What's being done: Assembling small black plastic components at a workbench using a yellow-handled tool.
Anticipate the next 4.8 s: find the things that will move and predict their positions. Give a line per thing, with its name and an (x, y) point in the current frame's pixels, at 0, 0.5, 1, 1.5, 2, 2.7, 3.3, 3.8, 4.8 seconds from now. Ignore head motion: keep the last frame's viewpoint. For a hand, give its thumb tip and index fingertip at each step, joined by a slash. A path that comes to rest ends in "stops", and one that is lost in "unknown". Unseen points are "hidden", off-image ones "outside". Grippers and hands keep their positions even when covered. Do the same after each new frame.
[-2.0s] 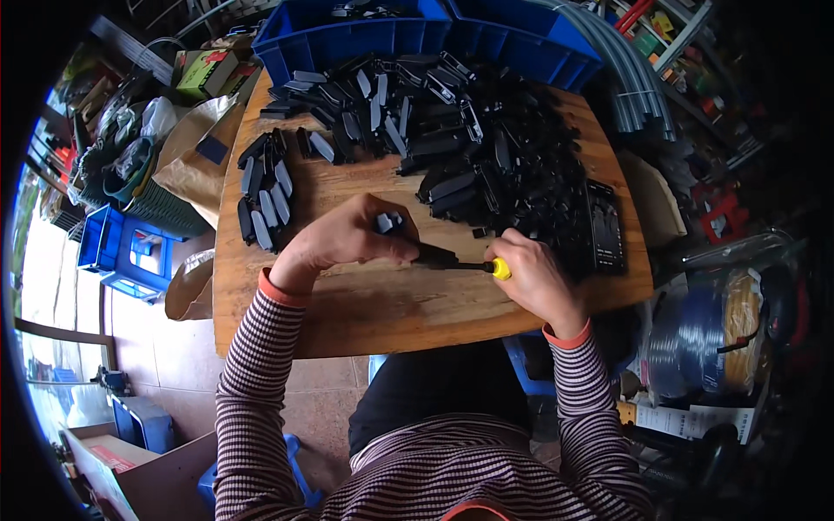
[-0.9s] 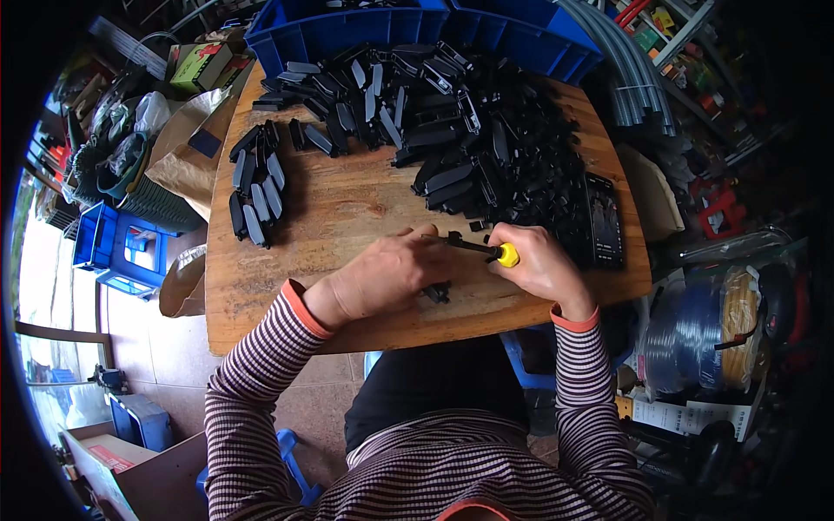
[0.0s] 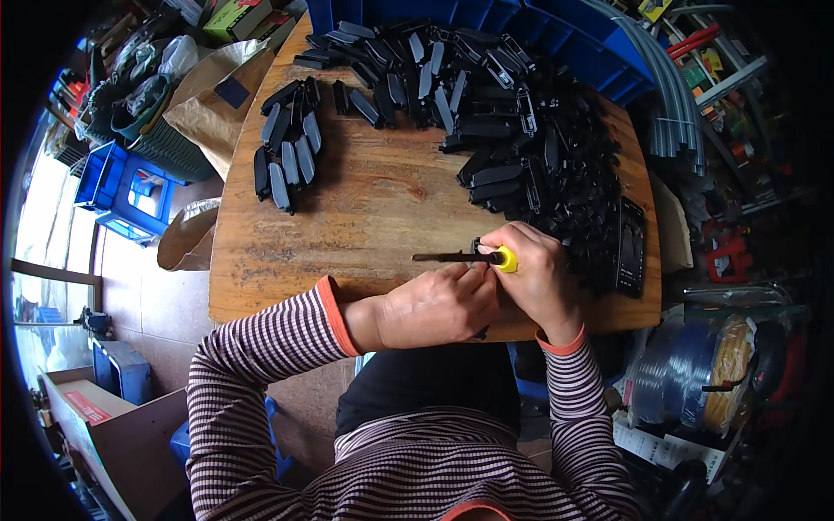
yellow-handled screwdriver: (500, 259) (516, 200) (554, 286) (532, 278) (529, 283) (562, 269) (540, 251) (576, 219) (512, 234)
bunch of black plastic housings: (478, 253) (476, 259) (377, 223) hidden hidden hidden hidden hidden hidden
oblong black plastic housing: (278, 185) (278, 185) (278, 185) (270, 192) (470, 252) (500, 256) (499, 257) (499, 250) hidden
oblong black plastic housing: (289, 163) (289, 163) (289, 163) (289, 163) (289, 163) (289, 163) (289, 163) (289, 163) (330, 166)
left hand: (470, 322)/(480, 298) (469, 324)/(486, 300) (380, 234)/(388, 212) (267, 202)/(265, 182) (446, 311)/(466, 274) (482, 315)/(501, 293) (481, 323)/(494, 303) (480, 299)/(499, 283) (318, 172)/(356, 151)
right hand: (491, 253)/(493, 242) (491, 195)/(499, 192) (539, 288)/(545, 277) (527, 282)/(535, 269) (529, 288)/(533, 276) (537, 263)/(549, 250) (511, 255)/(520, 249) (548, 207)/(556, 213) (508, 238)/(510, 226)

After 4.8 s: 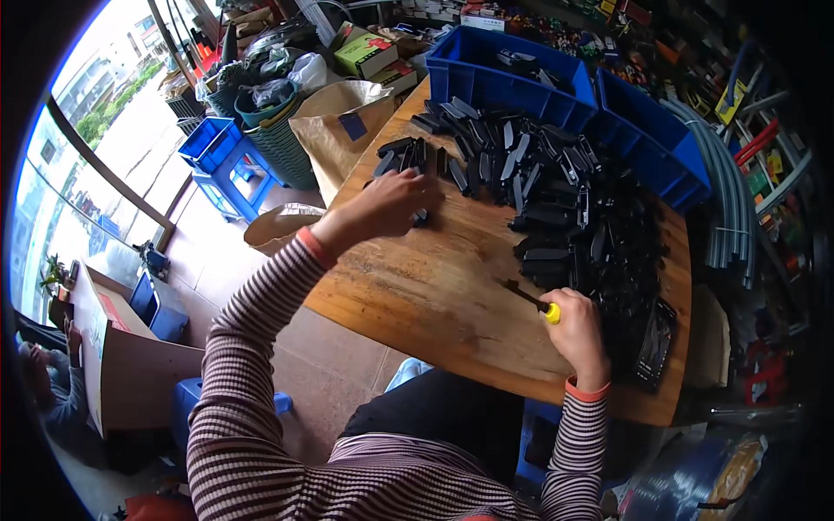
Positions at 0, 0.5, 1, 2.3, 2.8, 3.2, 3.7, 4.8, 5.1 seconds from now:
yellow-handled screwdriver: (549, 310) (542, 300) (558, 308) (529, 330) (524, 327) (548, 283) (533, 335) (520, 337) (633, 310)
oblong black plastic housing: (420, 215) (449, 266) (514, 320) (504, 328) (504, 325) (506, 328) (508, 332) (514, 326) (517, 329)
left hand: (409, 217)/(443, 210) (434, 273)/(456, 253) (488, 351)/(505, 335) (490, 372)/(508, 351) (478, 368)/(509, 345) (478, 367)/(511, 347) (479, 365)/(505, 347) (488, 373)/(516, 355) (487, 372)/(516, 350)
right hand: (545, 313)/(549, 303) (535, 309)/(541, 293) (542, 307)/(553, 297) (517, 328)/(524, 317) (510, 332)/(518, 320) (531, 269)/(536, 274) (513, 336)/(521, 326) (527, 332)/(529, 327) (567, 287)/(575, 292)

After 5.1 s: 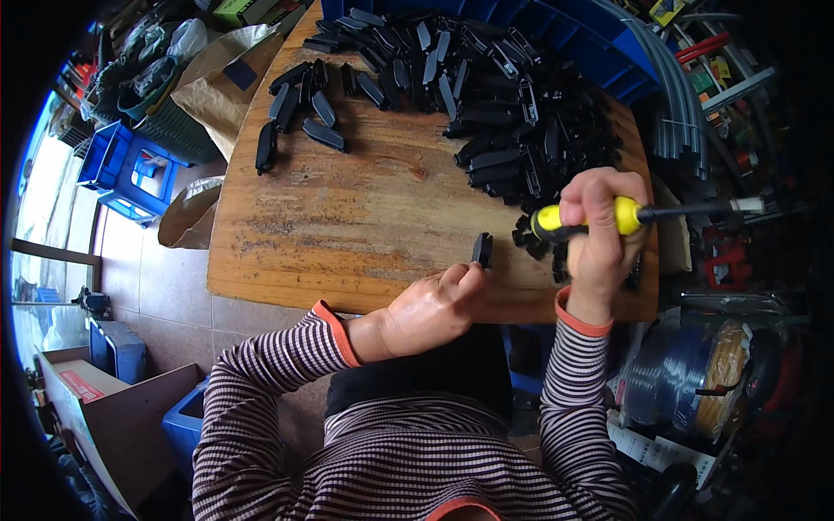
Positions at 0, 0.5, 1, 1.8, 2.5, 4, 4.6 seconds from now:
yellow-handled screwdriver: (623, 215) (529, 243) (547, 245) (497, 213) (520, 161) (538, 230) (484, 245)
oblong black plastic housing: (323, 134) (323, 134) (381, 167) (472, 218) (475, 219) hidden hidden
oblong black plastic housing: (323, 108) (323, 108) (323, 108) (323, 108) (323, 108) (449, 230) (463, 227)
left hand: (457, 305)/(484, 274) (445, 264)/(477, 253) (360, 155)/(374, 147) (443, 275)/(477, 251) (447, 281)/(472, 258) (435, 258)/(425, 232) (449, 306)/(463, 279)
right hand: (538, 195)/(548, 199) (517, 244)/(519, 231) (527, 244)/(541, 237) (488, 209)/(490, 199) (489, 164)/(492, 156) (514, 228)/(523, 220) (476, 232)/(476, 225)

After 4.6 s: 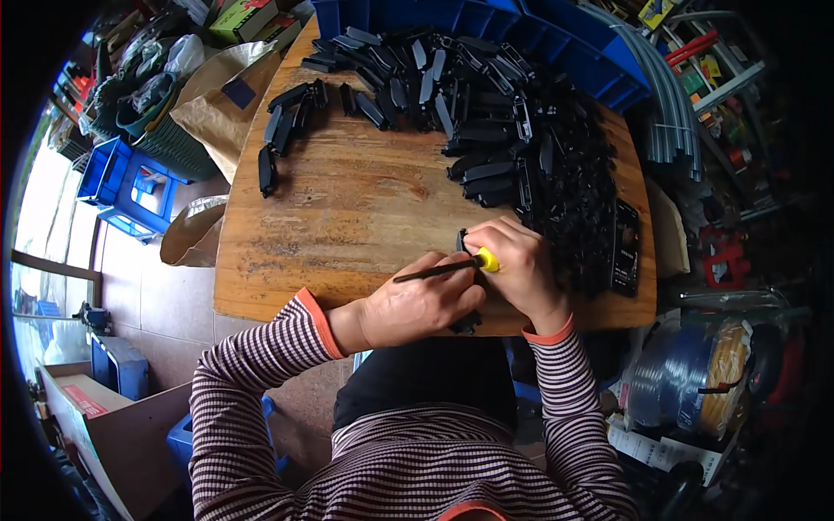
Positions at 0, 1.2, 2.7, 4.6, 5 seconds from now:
yellow-handled screwdriver: (483, 260) (519, 251) (504, 295) (531, 255) (508, 264)
oblong black plastic housing: (463, 244) (408, 175) hidden hidden hidden
left hand: (452, 320)/(465, 294) (425, 199)/(421, 174) (340, 220)/(362, 213) (469, 301)/(489, 291) (476, 307)/(491, 291)
right hand: (476, 248)/(475, 241) (509, 255)/(515, 241) (511, 292)/(509, 283) (512, 253)/(516, 238) (504, 255)/(505, 243)

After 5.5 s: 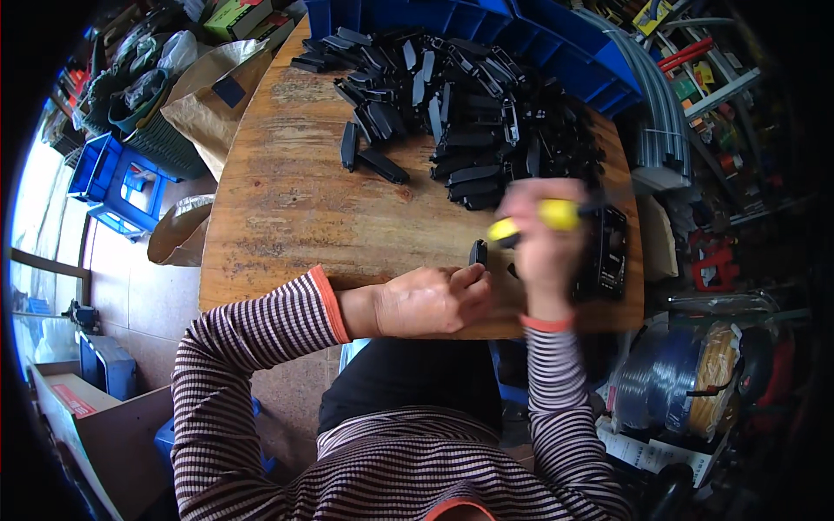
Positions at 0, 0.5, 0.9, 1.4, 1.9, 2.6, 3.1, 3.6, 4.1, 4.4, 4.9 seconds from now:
yellow-handled screwdriver: (558, 214) (520, 206) (535, 262) (514, 270) (519, 254) (459, 247) (534, 183) (529, 253) (531, 258) (508, 246) (485, 260)
oblong black plastic housing: (382, 165) (382, 165) (382, 165) (428, 196) (455, 238) (440, 231) (447, 233) hidden hidden hidden hidden
oblong black plastic housing: (349, 145) (349, 145) (349, 145) (349, 145) (349, 145) (349, 145) (349, 145) (347, 154) (439, 235) (441, 255) (454, 269)
left hand: (455, 312)/(474, 294) (456, 308)/(476, 292) (446, 272)/(469, 257) (403, 203)/(414, 184) (423, 284)/(448, 247) (429, 304)/(446, 280) (435, 294)/(453, 272) (361, 161)/(362, 139) (413, 263)/(428, 239) (406, 291)/(431, 255) (430, 320)/(460, 293)
right hand: (503, 199)/(507, 198) (496, 191)/(501, 197) (520, 257)/(525, 249) (507, 270)/(510, 256) (496, 248)/(505, 237) (458, 233)/(456, 226) (488, 167)/(495, 168) (518, 254)/(528, 243) (499, 256)/(510, 244) (477, 243)/(488, 235) (467, 256)/(475, 247)

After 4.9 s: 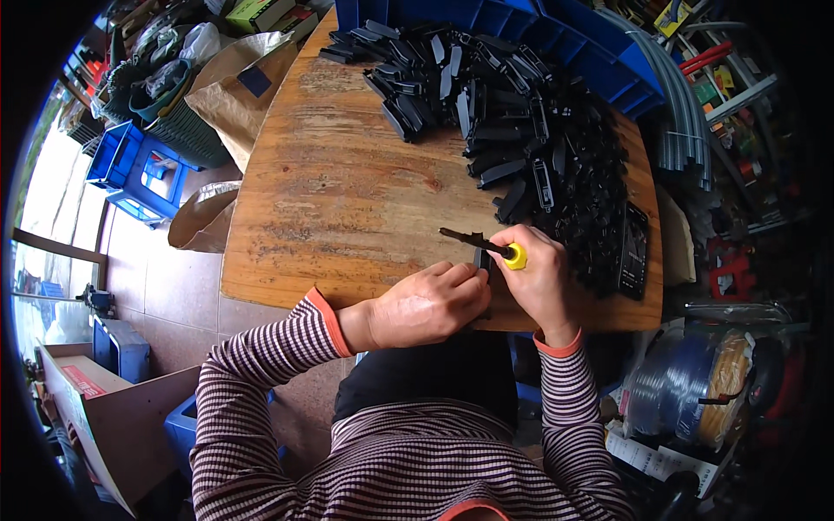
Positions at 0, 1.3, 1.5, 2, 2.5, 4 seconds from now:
yellow-handled screwdriver: (512, 254) (521, 237) (524, 239) (530, 235) (517, 261) (604, 230)
oblong black plastic housing: (482, 262) outside hidden hidden hidden hidden
oblong black plastic housing: (396, 121) (396, 121) (409, 124) (467, 280) (498, 272) (498, 271)
left hand: (456, 312)/(486, 286) outside (395, 116)/(412, 106) (447, 267)/(477, 255) (461, 314)/(493, 295) (462, 307)/(495, 288)
right hand: (495, 249)/(503, 240) (516, 241)/(521, 230) (516, 241)/(521, 230) (516, 251)/(524, 234) (509, 257)/(513, 248) (572, 203)/(574, 208)

